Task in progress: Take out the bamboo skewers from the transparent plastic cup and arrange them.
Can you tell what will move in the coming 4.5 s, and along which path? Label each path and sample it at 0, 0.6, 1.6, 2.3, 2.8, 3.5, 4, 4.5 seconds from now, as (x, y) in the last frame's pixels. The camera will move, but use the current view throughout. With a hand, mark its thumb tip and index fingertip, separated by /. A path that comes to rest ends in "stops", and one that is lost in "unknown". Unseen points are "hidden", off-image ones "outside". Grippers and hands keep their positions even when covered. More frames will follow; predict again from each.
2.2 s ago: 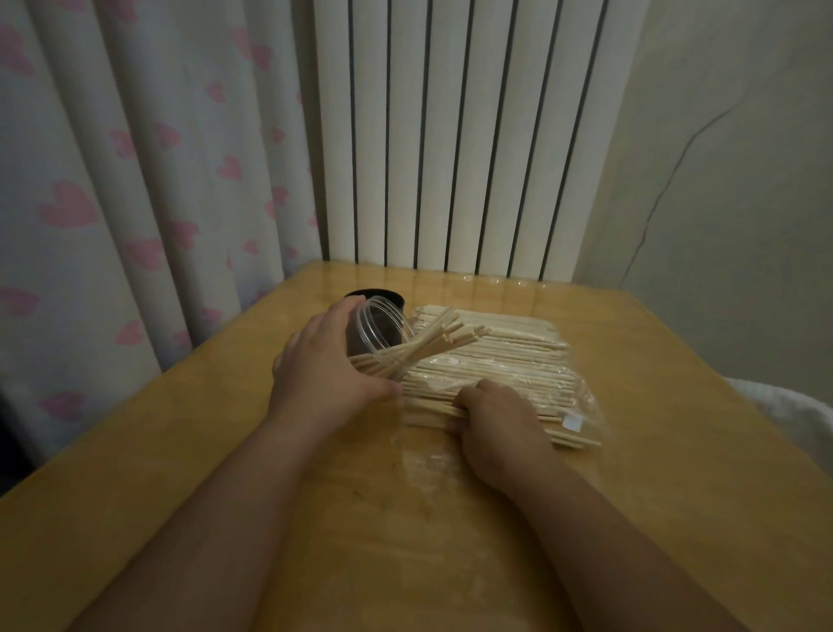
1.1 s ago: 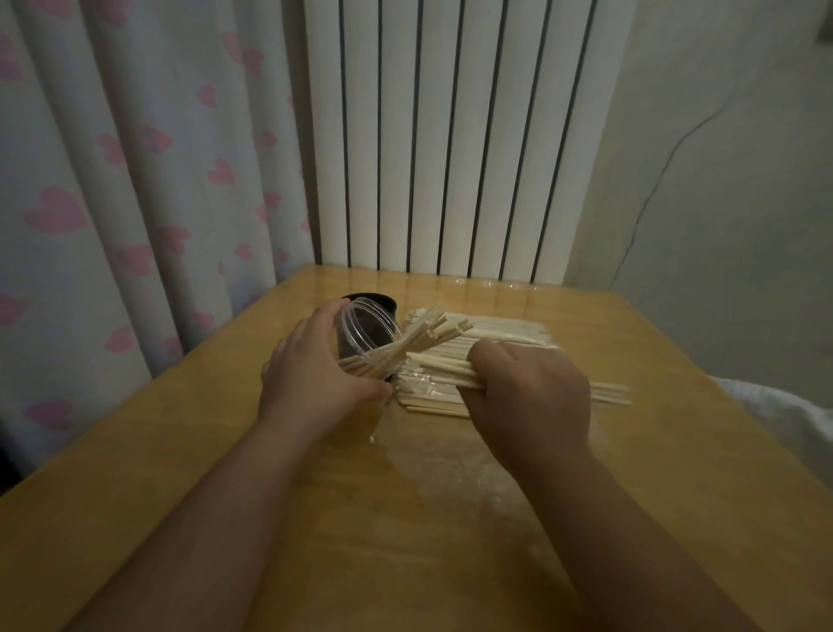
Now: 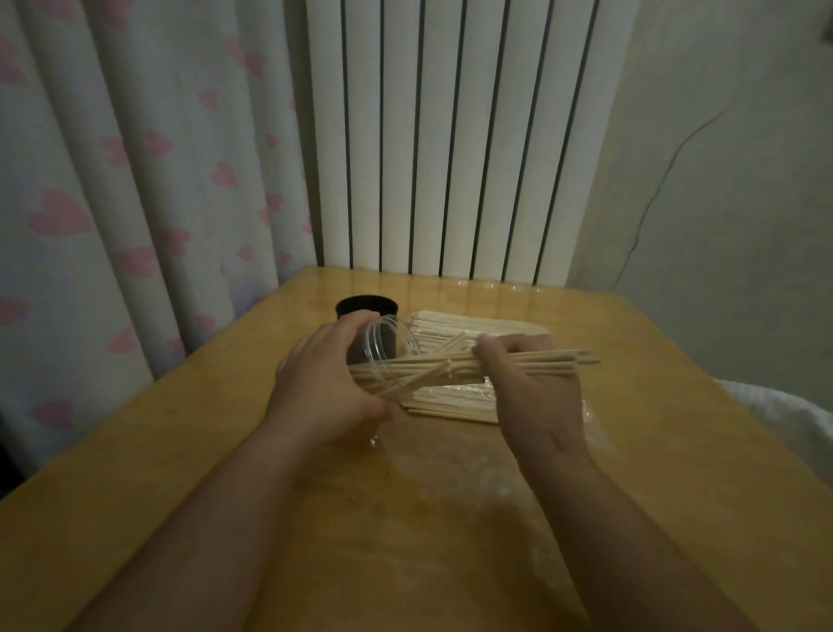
transparent plastic cup: (377, 357) (374, 354) (364, 348) stops
small bunch of bamboo skewers: (484, 364) (432, 359) hidden hidden hidden hidden hidden hidden
small bunch of bamboo skewers: hidden hidden hidden (490, 430) (492, 433) (498, 435) (510, 396) (511, 369)
left hand: (403, 409)/(379, 304) (402, 407)/(375, 301) (399, 392)/(355, 297) (400, 394)/(356, 297) (400, 393)/(356, 297) (401, 393)/(355, 296) (399, 390)/(351, 294) (400, 400)/(365, 302)
right hand: (482, 332)/(475, 350) (509, 340)/(505, 344) (453, 420)/(440, 396) (455, 406)/(441, 399) (439, 416)/(439, 406) (447, 417)/(449, 408) (439, 395)/(467, 408) (486, 325)/(495, 350)

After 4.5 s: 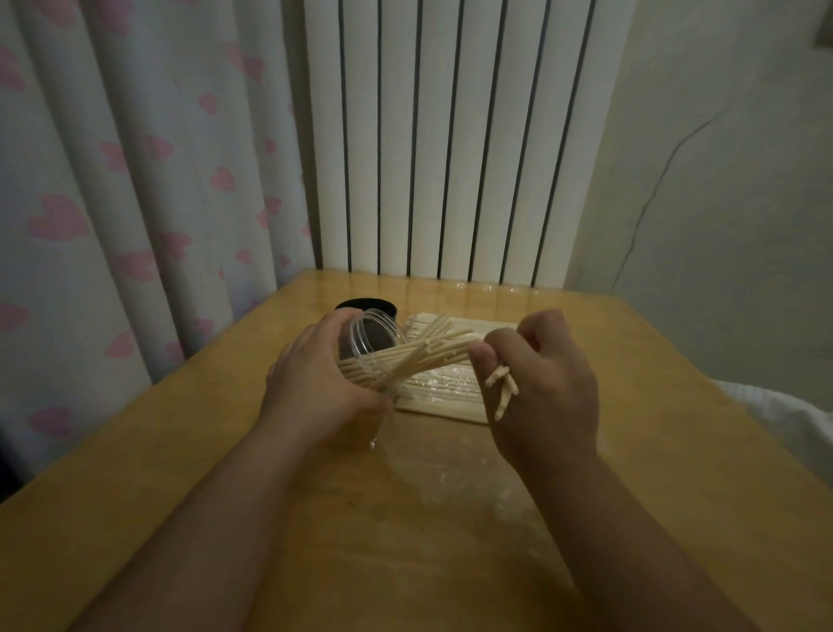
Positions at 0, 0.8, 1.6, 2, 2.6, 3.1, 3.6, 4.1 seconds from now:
small bunch of bamboo skewers: (510, 371) (499, 370) (427, 361) hidden hidden hidden hidden hidden
left hand: (399, 403)/(364, 305) (396, 417)/(382, 311) (395, 407)/(370, 307) (399, 399)/(356, 300) stops
right hand: (485, 328)/(494, 352) (504, 321)/(482, 353) (506, 340)/(487, 330) (458, 393)/(457, 407) (448, 418)/(440, 398) (444, 418)/(440, 397) (445, 416)/(440, 408) (436, 427)/(448, 424)

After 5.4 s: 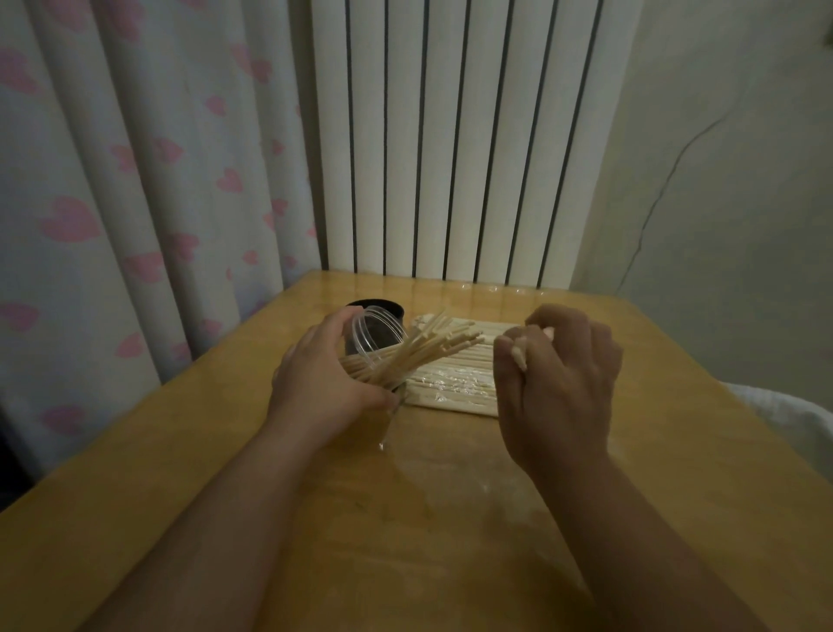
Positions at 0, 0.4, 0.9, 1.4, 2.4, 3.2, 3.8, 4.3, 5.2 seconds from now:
transparent plastic cup: (370, 349) (372, 352) (382, 360) (380, 358) (370, 350) stops
small bunch of bamboo skewers: (531, 348) (542, 347) (490, 359) (436, 357) hidden hidden hidden hidden hidden
small bunch of bamboo skewers: hidden hidden hidden hidden hidden (492, 419) (498, 432) (505, 444) (510, 419)
left hand: (405, 397)/(361, 300) (404, 401)/(366, 301) (402, 416)/(386, 311) (404, 410)/(382, 307) (407, 397)/(360, 298) stops
right hand: (512, 327)/(513, 340) (530, 313)/(511, 310) (468, 338)/(477, 337) (518, 328)/(500, 314) (484, 396)/(476, 402) (452, 419)/(454, 409) (454, 415)/(447, 409) (458, 425)/(463, 419) (438, 396)/(464, 403)

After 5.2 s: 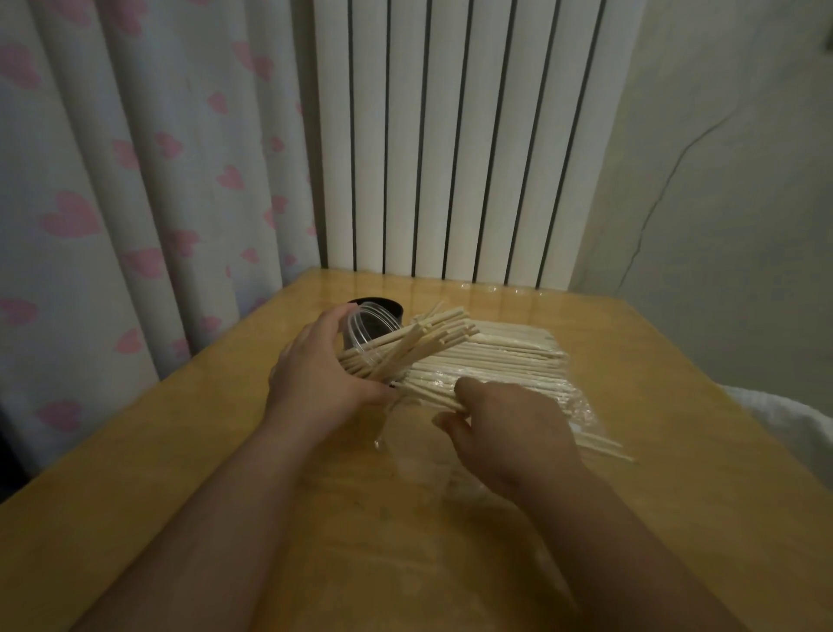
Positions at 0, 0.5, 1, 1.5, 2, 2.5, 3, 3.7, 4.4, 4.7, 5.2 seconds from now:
transparent plastic cup: (366, 347) (369, 347) (374, 352) (381, 359) (383, 360) (384, 361) (383, 359) (369, 348) stops
small bunch of bamboo skewers: (508, 418) (511, 373) (543, 355) (539, 352) (505, 353) (455, 362) (445, 359) hidden hidden hidden hidden
left hand: (403, 392)/(356, 296) (405, 394)/(360, 296) (402, 403)/(375, 304) (403, 415)/(384, 309) (401, 416)/(386, 309) (399, 418)/(388, 310) (401, 416)/(386, 309) (403, 396)/(360, 298) stops
right hand: (437, 395)/(462, 402) (488, 336)/(496, 352) (532, 312)/(506, 322) (550, 313)/(515, 332) (499, 323)/(486, 339) (486, 333)/(491, 319) (542, 333)/(506, 316) (463, 401)/(458, 426) (458, 415)/(457, 396) (453, 418)/(456, 394) (453, 408)/(454, 403)

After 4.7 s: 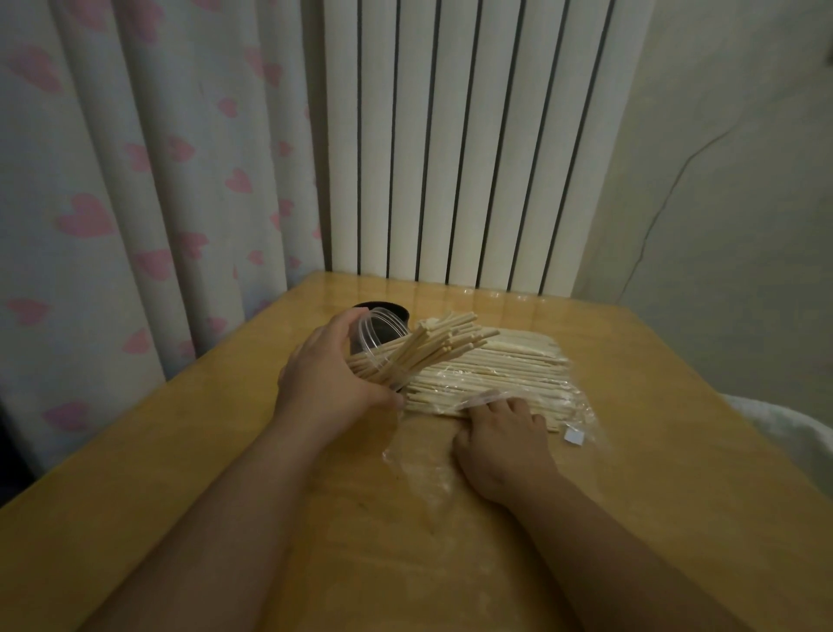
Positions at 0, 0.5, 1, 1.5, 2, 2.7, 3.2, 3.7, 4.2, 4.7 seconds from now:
transparent plastic cup: (374, 351) (375, 352) (378, 353) (378, 353) (375, 351) (380, 354) (383, 357) (388, 361) (385, 359) (374, 351)
small bunch of bamboo skewers: hidden (491, 426) (498, 447) (502, 443) (520, 410) (524, 376) (545, 358) (464, 361) (443, 358) hidden
left hand: (411, 398)/(367, 302) (411, 399)/(368, 301) (412, 400)/(371, 302) (411, 400)/(370, 303) (412, 399)/(368, 301) (410, 407)/(386, 311) (408, 415)/(389, 312) (406, 419)/(395, 313) (405, 416)/(390, 313) (411, 398)/(367, 304)
right hand: (458, 423)/(461, 398) (458, 413)/(458, 407) (454, 430)/(441, 400) (458, 433)/(457, 421) (452, 402)/(459, 392) (503, 338)/(502, 339) (551, 320)/(519, 335) (510, 319)/(492, 330) (529, 342)/(499, 325) (473, 402)/(469, 427)

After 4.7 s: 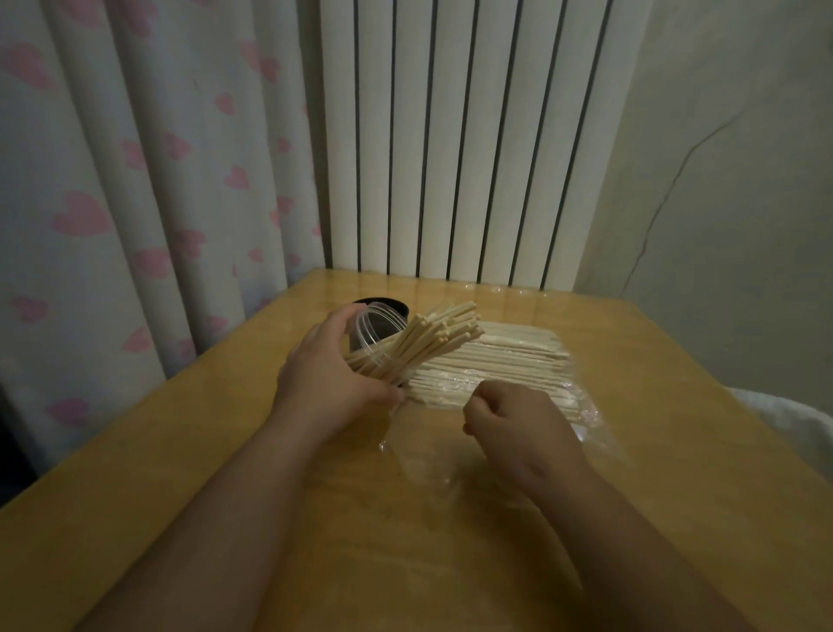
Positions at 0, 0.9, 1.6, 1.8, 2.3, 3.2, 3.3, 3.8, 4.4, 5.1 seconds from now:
small bunch of bamboo skewers: hidden (486, 418) (495, 422) (498, 426) (506, 441) (529, 385) (533, 370) (572, 346) (558, 342) (452, 352)
left hand: (410, 394)/(366, 299) (411, 394)/(367, 298) (411, 396)/(369, 299) (412, 395)/(370, 298) (412, 397)/(367, 299) (409, 395)/(365, 299) (410, 395)/(366, 298) (407, 407)/(383, 306) (409, 407)/(385, 306) (407, 415)/(393, 308)
right hand: (473, 398)/(469, 423) (458, 416)/(457, 394) (457, 414)/(458, 403) (457, 415)/(458, 418) (464, 424)/(456, 419) (469, 369)/(495, 395) (482, 348)/(497, 367) (568, 314)/(543, 319) (556, 295)/(529, 312) (533, 319)/(502, 307)

